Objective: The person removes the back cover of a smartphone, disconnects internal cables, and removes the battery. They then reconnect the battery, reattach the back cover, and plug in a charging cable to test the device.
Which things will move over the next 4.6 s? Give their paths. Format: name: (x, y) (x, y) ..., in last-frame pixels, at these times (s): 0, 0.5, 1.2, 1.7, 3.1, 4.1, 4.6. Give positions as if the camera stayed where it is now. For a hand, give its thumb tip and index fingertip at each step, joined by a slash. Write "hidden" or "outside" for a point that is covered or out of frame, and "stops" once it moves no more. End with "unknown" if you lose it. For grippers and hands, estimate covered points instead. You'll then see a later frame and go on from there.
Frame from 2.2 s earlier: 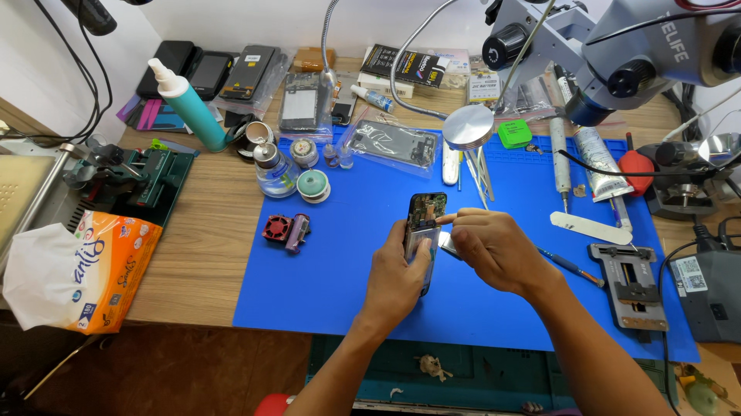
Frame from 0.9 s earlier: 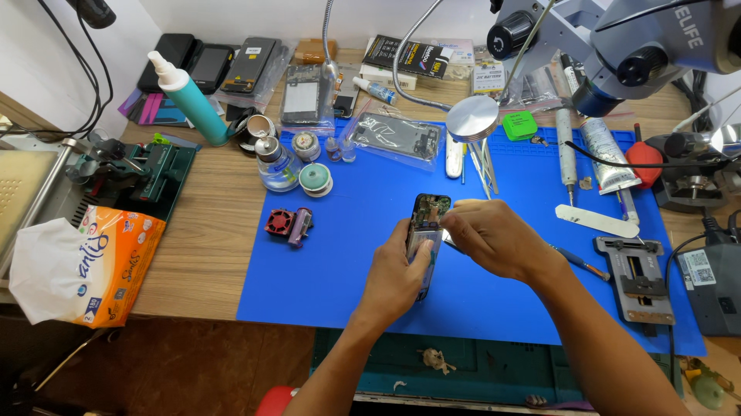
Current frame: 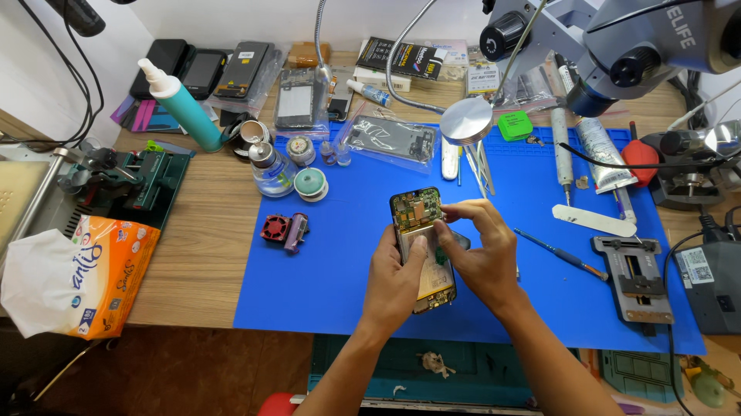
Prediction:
smartphone with exposed battery: (424, 250) (425, 248) (422, 247) (419, 243) (409, 241) (392, 236) (395, 217)
white charging cable: (482, 188) (482, 188) (482, 188) (482, 188) (482, 188) (482, 188) (503, 214)
left hand: (427, 243)/(424, 221) (424, 245)/(418, 216) (420, 243)/(417, 213) (415, 242)/(417, 214) (418, 231)/(419, 220) (401, 215)/(398, 205) (414, 235)/(427, 211)
right hand: (438, 227)/(443, 217) (441, 229)/(438, 223) (440, 230)/(432, 222) (428, 238)/(428, 234) (425, 241)/(437, 174) (413, 265)/(424, 214) (460, 235)/(450, 233)

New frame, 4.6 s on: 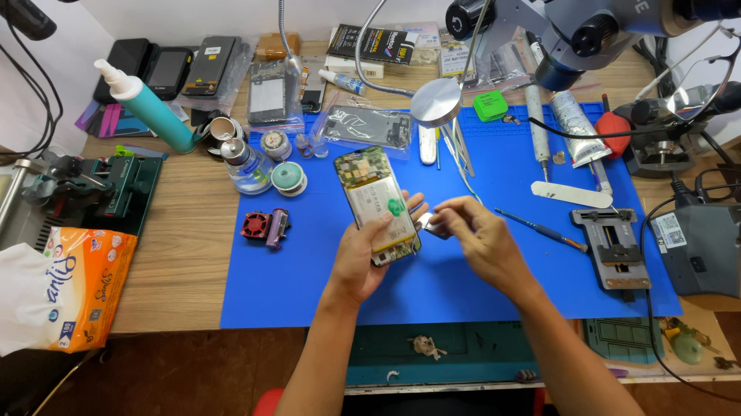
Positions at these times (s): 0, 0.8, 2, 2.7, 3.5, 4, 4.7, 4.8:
smartphone with exposed battery: (376, 206) (353, 192) (350, 193) (373, 184) (401, 186) (402, 187) (401, 197) (403, 196)
white charging cable: (472, 192) (531, 194) (521, 197) (590, 191) (567, 149) (556, 153) (498, 154) (497, 155)
left hand: (396, 222)/(408, 197) (384, 206)/(371, 179) (387, 207)/(368, 178) (359, 208)/(363, 181) (388, 212)/(388, 204) (390, 214)/(390, 208) (396, 224)/(393, 212) (399, 221)/(393, 213)
right hand: (441, 218)/(432, 217) (428, 241)/(426, 233) (417, 238)/(418, 235) (404, 218)/(397, 201) (441, 188)/(425, 193) (441, 187)/(427, 195) (436, 191)/(421, 195) (437, 188)/(422, 189)

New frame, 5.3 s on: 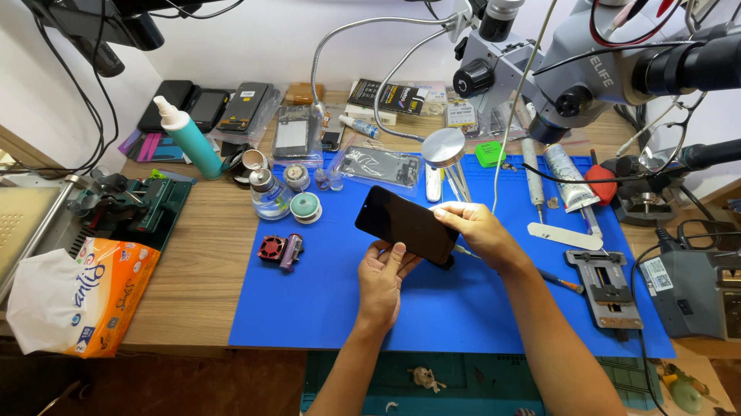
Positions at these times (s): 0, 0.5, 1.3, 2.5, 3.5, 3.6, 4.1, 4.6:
smartphone with exposed battery: (406, 225) (405, 227) (404, 226) (405, 230) (389, 229) stops
left hand: (402, 249)/(398, 246) (402, 250)/(397, 247) (397, 251)/(395, 250) (405, 246)/(404, 243) (386, 249)/(389, 243) stops
right hand: (437, 219)/(424, 222) (434, 221)/(422, 223) (434, 221)/(423, 226) (435, 225)/(422, 224) (446, 252)/(448, 245) stops

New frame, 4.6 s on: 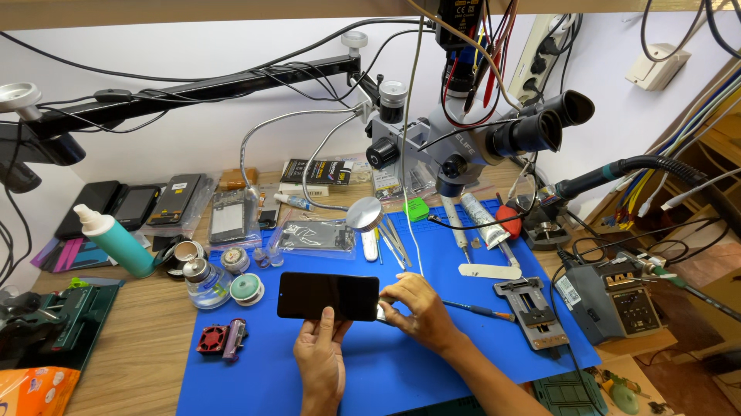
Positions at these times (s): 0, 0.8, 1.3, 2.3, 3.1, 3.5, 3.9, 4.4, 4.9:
smartphone with exposed battery: (329, 297) (304, 305) (302, 311) (298, 315) (344, 288) (346, 289) (343, 292) (342, 292) (326, 312)
white charging cable: (417, 248) (432, 276) (446, 284) (440, 288) (455, 278) (454, 279) (453, 272) (453, 269) (452, 276)
left hand: (328, 316)/(330, 307) (259, 306)/(309, 280) (279, 303)/(300, 292) (275, 311)/(311, 300) (320, 315)/(314, 291) (330, 314)/(324, 295) (329, 315)/(332, 303) (329, 314)/(332, 303) (343, 321)/(320, 293)
right hand: (382, 309)/(384, 304) (364, 346)/(361, 334) (355, 341)/(354, 346) (351, 360)/(349, 331) (376, 287)/(362, 286) (380, 285)/(368, 287) (374, 290)/(363, 296) (373, 289)/(361, 295) (352, 343)/(341, 328)

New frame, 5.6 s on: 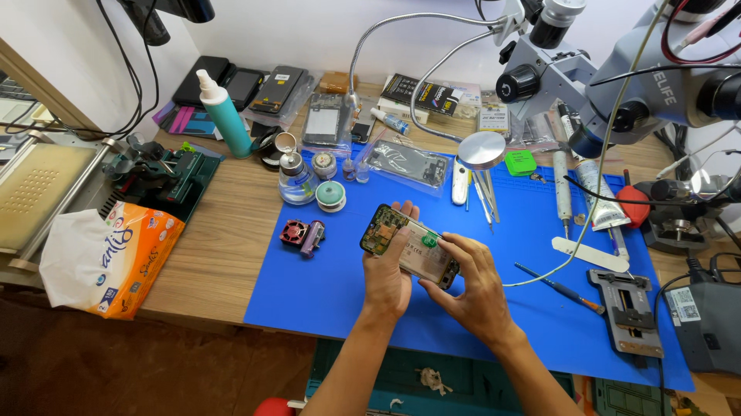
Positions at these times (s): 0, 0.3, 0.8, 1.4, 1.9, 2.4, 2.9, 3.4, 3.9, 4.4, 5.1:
smartphone with exposed battery: (411, 246) (410, 247) (411, 246) (409, 246) (421, 241) (422, 239) (419, 242) (419, 242) (400, 244) (389, 242) (390, 243)
left hand: (411, 238)/(398, 210) (405, 235)/(395, 213) (406, 233)/(396, 212) (402, 233)/(392, 214) (416, 238)/(414, 214) (416, 242)/(413, 211) (412, 238)/(410, 213) (419, 228)/(414, 207) (391, 231)/(384, 212) (374, 228)/(367, 210) (376, 229)/(369, 212)
right hand: (424, 284)/(440, 245) (423, 287)/(442, 249) (422, 284)/(441, 246) (421, 285)/(440, 246) (428, 284)/(453, 241) (428, 281)/(455, 241) (427, 281)/(453, 241) (430, 280)/(453, 242) (426, 289)/(447, 247) (443, 270)/(450, 267) (442, 276)/(448, 271)

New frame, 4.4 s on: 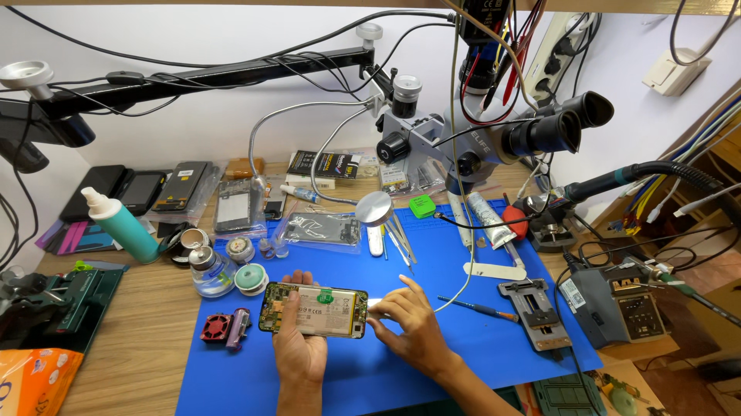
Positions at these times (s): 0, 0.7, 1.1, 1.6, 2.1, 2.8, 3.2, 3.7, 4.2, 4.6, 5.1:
smartphone with exposed battery: (314, 311) (314, 312) (316, 311) (317, 312) (318, 311) (324, 312) (317, 313) (343, 322) (349, 329) stops
white charging cable: (469, 275) (470, 276) (470, 276) (470, 275) (471, 274) (453, 273) (456, 271) (418, 252) stops
left hand: (294, 301)/(287, 284) (296, 302)/(289, 286) (297, 302)/(290, 285) (298, 302)/(290, 286) (298, 301)/(291, 285) (306, 301)/(299, 285) (300, 303)/(292, 287) (346, 309)/(338, 284) (362, 331)/(360, 302) (362, 329)/(365, 307) (364, 331)/(365, 310)
right hand: (369, 324)/(374, 319) (369, 330)/(373, 323) (370, 329)/(375, 323) (371, 330)/(376, 322) (371, 329)/(376, 320) (375, 326)/(377, 318) (387, 322)/(386, 314) (378, 335)/(376, 310) (412, 271)/(409, 315) (389, 268)/(396, 316) (397, 261)/(404, 305)

